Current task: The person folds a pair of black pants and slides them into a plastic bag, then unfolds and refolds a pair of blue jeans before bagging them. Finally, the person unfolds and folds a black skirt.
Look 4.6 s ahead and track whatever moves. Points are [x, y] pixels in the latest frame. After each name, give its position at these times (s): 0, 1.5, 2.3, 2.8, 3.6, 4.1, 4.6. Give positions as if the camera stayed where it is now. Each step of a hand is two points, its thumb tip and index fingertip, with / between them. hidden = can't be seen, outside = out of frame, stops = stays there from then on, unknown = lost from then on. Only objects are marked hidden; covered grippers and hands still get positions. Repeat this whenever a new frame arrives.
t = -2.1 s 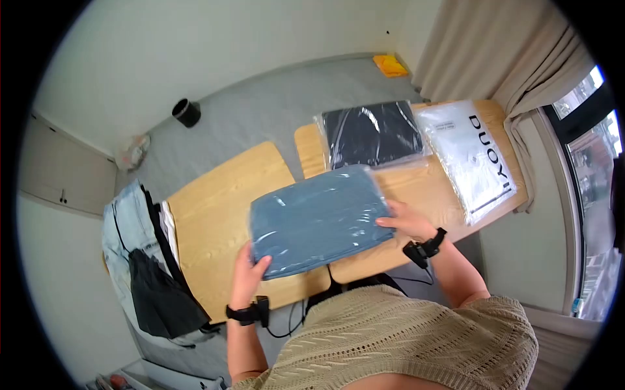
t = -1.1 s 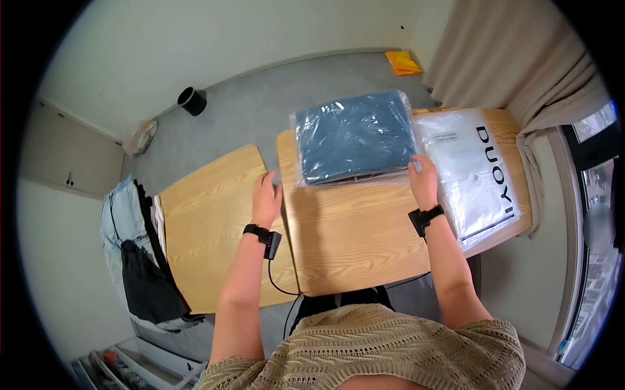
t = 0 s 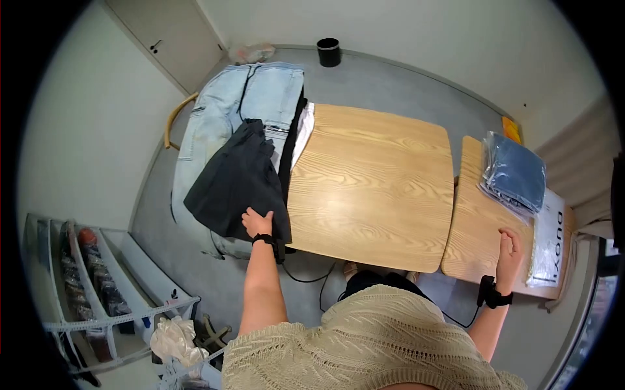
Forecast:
black pleated skirt: [237, 185] [407, 227] [457, 226] [441, 225] [414, 206] [393, 202] [398, 204]
left hand: [268, 210]/[249, 207] [384, 181]/[372, 167] [419, 229]/[433, 216] [398, 229]/[403, 219] [362, 153]/[358, 134] [307, 211]/[305, 215] [316, 199]/[316, 205]
right hand: [504, 232]/[502, 230] [459, 213]/[460, 216] [492, 257]/[508, 232] [490, 244]/[497, 229] [484, 171]/[486, 162] [474, 217]/[475, 223] [481, 209]/[479, 209]

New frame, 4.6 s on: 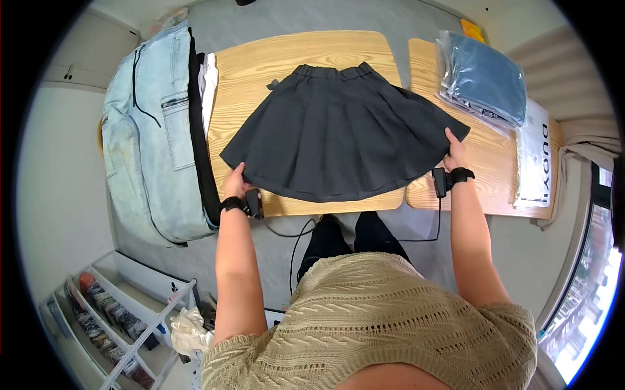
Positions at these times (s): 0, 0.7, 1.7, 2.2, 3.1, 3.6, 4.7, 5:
black pleated skirt: [339, 134] [319, 158] [339, 154] [340, 155] [340, 146] [339, 145] [350, 162] [352, 158]
left hand: [240, 159]/[243, 164] [245, 178]/[244, 174] [330, 167]/[334, 153] [312, 187]/[335, 177] [308, 141]/[313, 150] [302, 136]/[292, 131] [313, 185]/[319, 171] [349, 164]/[348, 138]
right hand: [446, 126]/[444, 125] [361, 153]/[368, 134] [359, 146]/[363, 150] [390, 175]/[362, 171] [384, 143]/[374, 149] [376, 124]/[385, 121] [401, 170]/[395, 159] [362, 149]/[364, 128]

